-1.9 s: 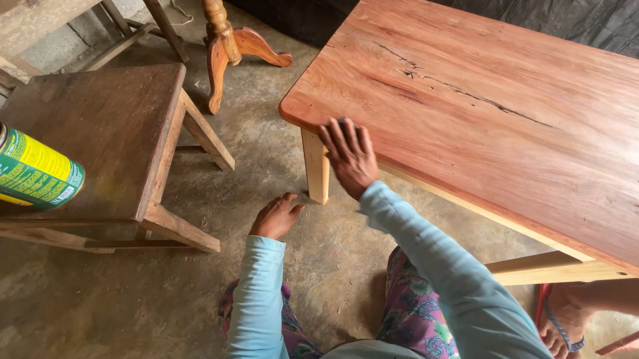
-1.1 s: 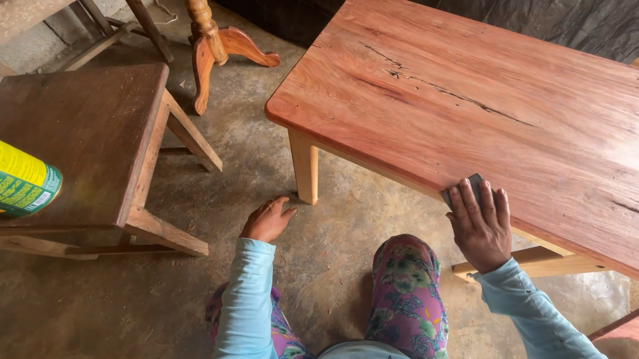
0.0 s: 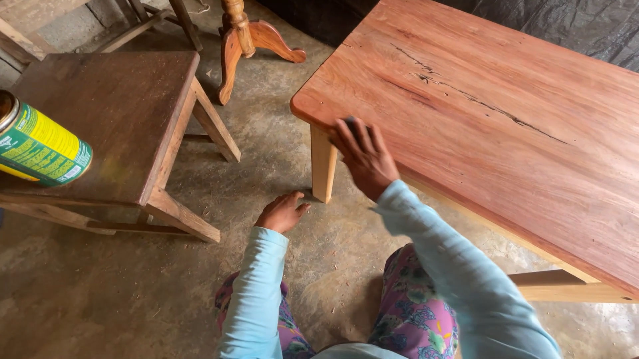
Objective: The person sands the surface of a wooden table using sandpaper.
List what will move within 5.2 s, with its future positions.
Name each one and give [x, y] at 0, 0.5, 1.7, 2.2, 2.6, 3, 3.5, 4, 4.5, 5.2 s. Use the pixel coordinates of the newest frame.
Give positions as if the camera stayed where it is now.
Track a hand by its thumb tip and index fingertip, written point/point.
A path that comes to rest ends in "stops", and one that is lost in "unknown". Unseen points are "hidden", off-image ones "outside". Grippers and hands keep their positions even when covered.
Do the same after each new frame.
dark folded sandpaper: [348, 126] [379, 141] [338, 121] [313, 110] [427, 170] [420, 164] [311, 107] [452, 181] [448, 182] [420, 163]
right hand: [341, 159]/[332, 129] [371, 172]/[364, 144] [337, 149]/[322, 122] [311, 139]/[299, 111] [415, 199]/[411, 170] [402, 195]/[403, 165] [307, 135]/[291, 107] [440, 207]/[439, 182] [430, 208]/[429, 183] [405, 184]/[410, 158]

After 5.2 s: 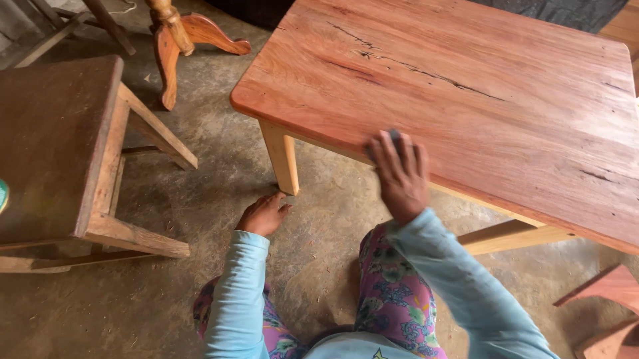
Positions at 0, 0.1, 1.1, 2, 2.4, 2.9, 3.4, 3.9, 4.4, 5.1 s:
dark folded sandpaper: [387, 143] [422, 152] [389, 137] [599, 202] [426, 150] [603, 204] [413, 151] [443, 164] [537, 197] [314, 108]
left hand: [289, 205]/[282, 195] [289, 206]/[282, 197] [296, 204]/[288, 193] [301, 206]/[292, 194] [302, 206]/[294, 195] [300, 204]/[293, 194] [302, 205]/[294, 194] [301, 207]/[293, 195] [300, 207]/[293, 194] [287, 207]/[278, 195]
right hand: [376, 167]/[377, 139] [409, 175]/[411, 149] [370, 159]/[373, 134] [572, 207]/[593, 184] [390, 174]/[412, 145] [559, 220]/[595, 196] [395, 171]/[403, 146] [433, 185]/[434, 164] [519, 212]/[530, 189] [294, 136]/[293, 101]

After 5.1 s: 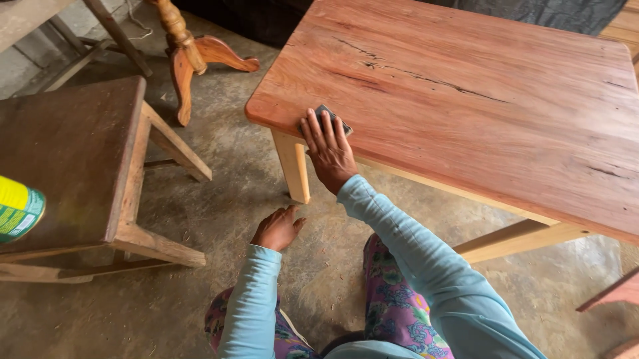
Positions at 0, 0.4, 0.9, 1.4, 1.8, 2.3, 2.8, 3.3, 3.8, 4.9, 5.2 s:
dark folded sandpaper: [326, 122] [287, 108] [410, 158] [425, 165] [356, 145] [284, 118] [246, 102] [322, 137] [469, 186] [256, 105] [243, 105]
left hand: [303, 220]/[294, 208] [302, 217]/[292, 207] [303, 219]/[295, 210] [306, 222]/[295, 217] [303, 221]/[292, 216] [294, 223]/[284, 213] [297, 220]/[286, 209] [299, 223]/[289, 216] [305, 228]/[296, 222] [295, 230]/[284, 222] [297, 226]/[286, 217]
right hand: [308, 150]/[306, 116] [276, 138]/[264, 107] [407, 182]/[387, 163] [416, 183]/[396, 169] [354, 166]/[332, 151] [282, 140]/[261, 122] [243, 123]/[222, 105] [317, 160]/[304, 138] [454, 200]/[461, 179] [247, 127]/[234, 101] [231, 127]/[219, 101]

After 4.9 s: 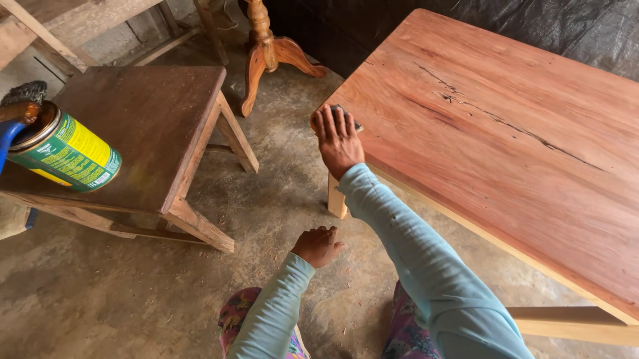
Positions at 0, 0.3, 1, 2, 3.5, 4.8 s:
dark folded sandpaper: [339, 118] [326, 115] [484, 209] [332, 117] [491, 208] [554, 256]
left hand: [342, 245]/[332, 234] [344, 241]/[335, 230] [342, 239]/[331, 232] [336, 238]/[329, 224] [333, 240]/[327, 227] [324, 236]/[320, 225]
right hand: [325, 137]/[320, 110] [310, 133]/[306, 107] [472, 230]/[474, 208] [320, 137]/[310, 112] [466, 220]/[467, 205] [528, 272]/[517, 254]

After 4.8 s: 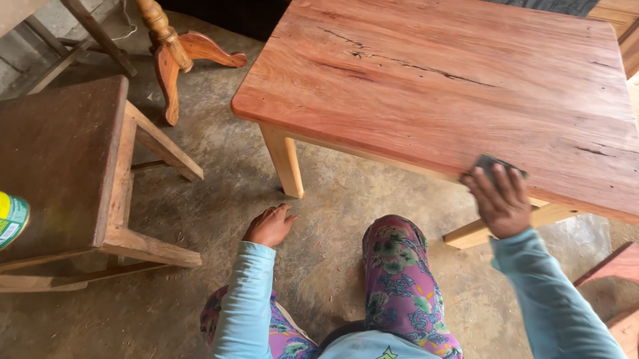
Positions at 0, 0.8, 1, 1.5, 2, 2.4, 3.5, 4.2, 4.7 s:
dark folded sandpaper: [495, 170] [326, 122] [281, 109] [286, 112] [501, 174] [522, 183] [599, 184] [525, 163] [513, 163]
right hand: [478, 190]/[466, 177] [318, 150]/[301, 129] [275, 137]/[257, 116] [287, 141]/[266, 120] [481, 193]/[475, 179] [495, 200]/[503, 183] [553, 199]/[597, 175] [506, 179]/[528, 152] [482, 176]/[516, 153]

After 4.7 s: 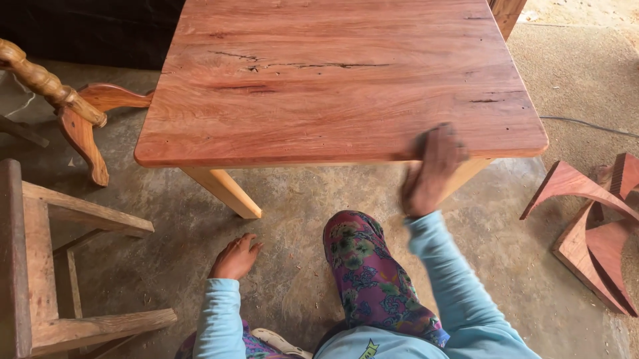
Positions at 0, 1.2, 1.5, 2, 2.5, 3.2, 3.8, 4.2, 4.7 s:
dark folded sandpaper: [435, 143] [380, 148] [520, 141] [529, 130] [536, 120] [459, 185] [425, 201] [383, 239] [314, 292]
reddish wooden table: [340, 81] [340, 81] [340, 81] [346, 89] [338, 79] [283, 105] [267, 121] [245, 143] [200, 130]
left hand: [260, 243]/[251, 235] [260, 245]/[251, 238] [249, 222]/[243, 214] [235, 172]/[252, 169] [217, 142]/[226, 147] [252, 181]/[266, 172] [318, 244]/[338, 250] [310, 256]/[326, 268] [208, 275]/[214, 293]
right hand: [412, 161]/[435, 132] [376, 164]/[370, 143] [515, 154]/[519, 135] unknown

